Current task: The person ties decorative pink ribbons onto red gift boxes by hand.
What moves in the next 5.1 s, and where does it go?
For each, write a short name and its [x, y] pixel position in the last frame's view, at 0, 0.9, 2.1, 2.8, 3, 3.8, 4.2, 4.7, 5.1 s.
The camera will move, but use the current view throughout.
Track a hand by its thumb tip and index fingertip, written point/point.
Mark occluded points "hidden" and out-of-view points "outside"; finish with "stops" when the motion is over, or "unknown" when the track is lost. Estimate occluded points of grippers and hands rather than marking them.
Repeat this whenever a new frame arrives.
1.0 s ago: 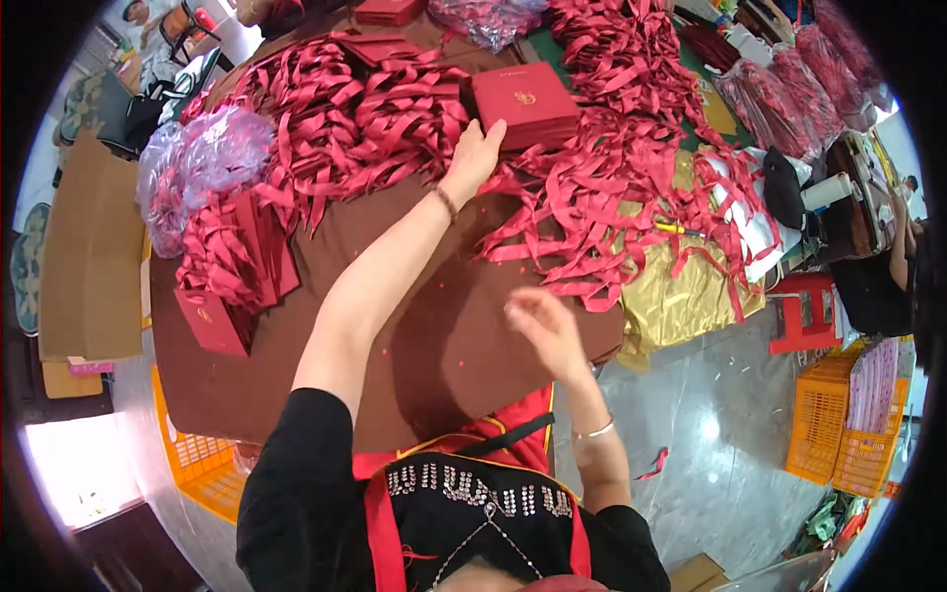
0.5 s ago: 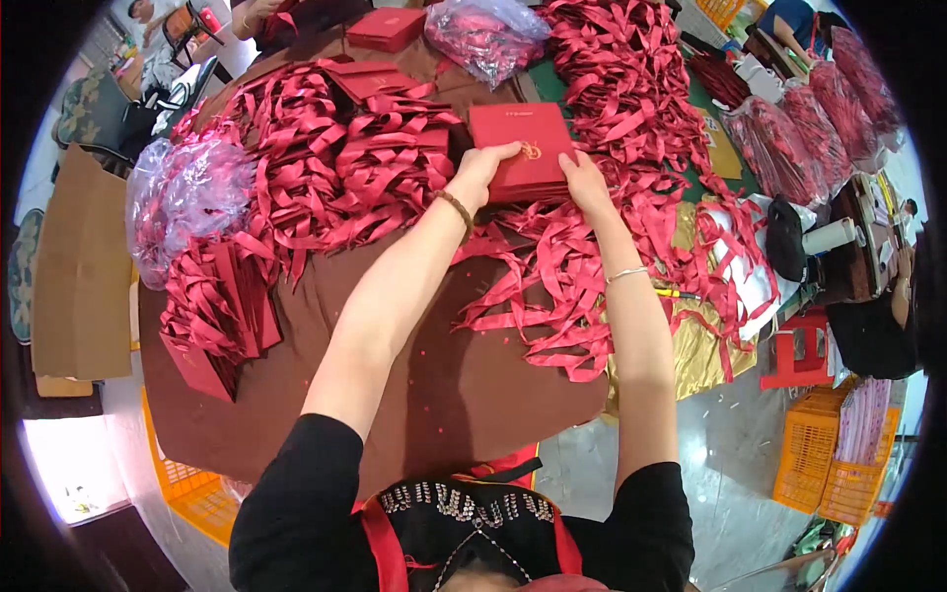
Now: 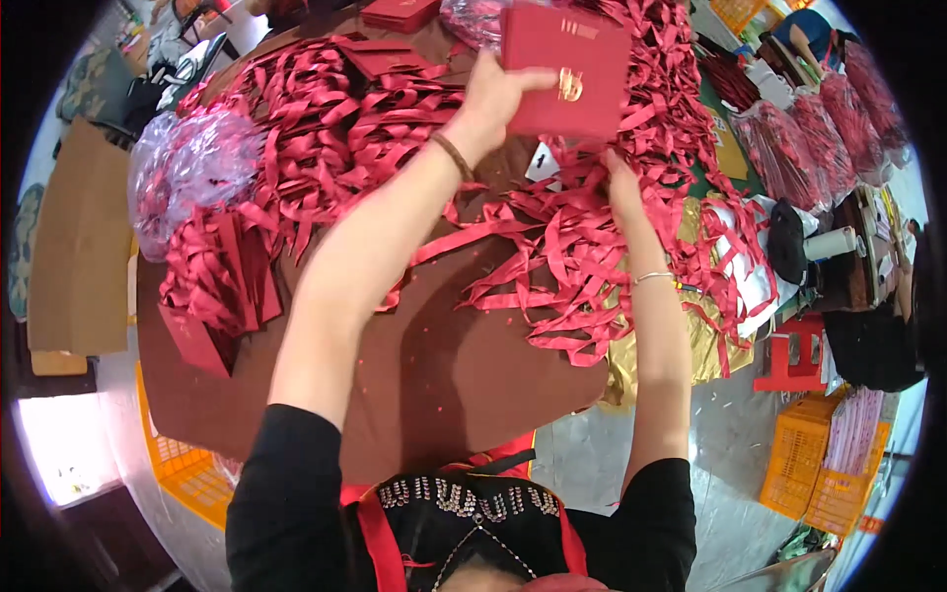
stack of red paper gift bags: [564, 74] [354, 256] [376, 247] [367, 251] [377, 250] [365, 270] stops
pink ribbon: [448, 241] [448, 241] [425, 426] [310, 372] [324, 374] [304, 358] [310, 363] [323, 384] [325, 383]
red paper gift bag with gold logo: hidden hidden hidden hidden hidden [469, 378] [454, 395] [450, 399] [443, 412]
left hand: [561, 79]/[530, 51] [314, 185]/[272, 132] [348, 265]/[303, 236] [290, 364]/[285, 348] [336, 330]/[307, 285] [384, 398]/[382, 378] [386, 395]/[387, 389] [405, 387]/[407, 373] [412, 378]/[412, 370]
right hand: [614, 152]/[606, 149] [373, 289]/[392, 245] [429, 438]/[430, 431] [367, 246]/[367, 185] [365, 239]/[365, 185] [471, 339]/[481, 329] [462, 356]/[458, 347] [453, 371]/[451, 351] [439, 381]/[435, 364]

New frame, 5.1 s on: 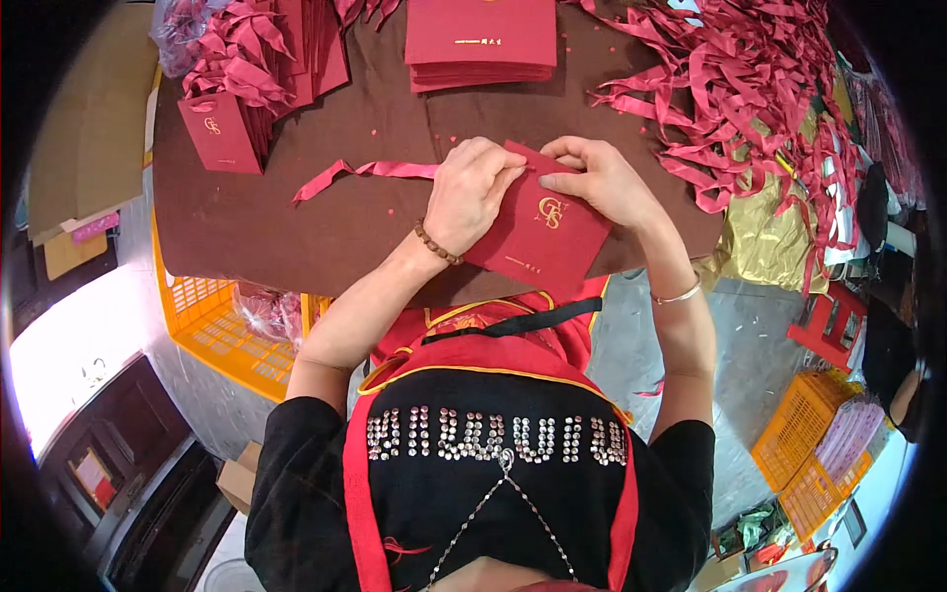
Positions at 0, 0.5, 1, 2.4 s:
pink ribbon: [394, 169] [401, 167] [398, 177] [468, 128]
red paper gift bag with gold logo: [542, 222] [541, 225] [533, 226] [508, 235]
left hand: [515, 170]/[517, 159] [514, 177]/[514, 173] [521, 180]/[525, 173] [459, 89]/[467, 82]
right hand: [547, 181]/[539, 163] [545, 186]/[538, 164] [541, 186]/[535, 161] [509, 205]/[504, 183]

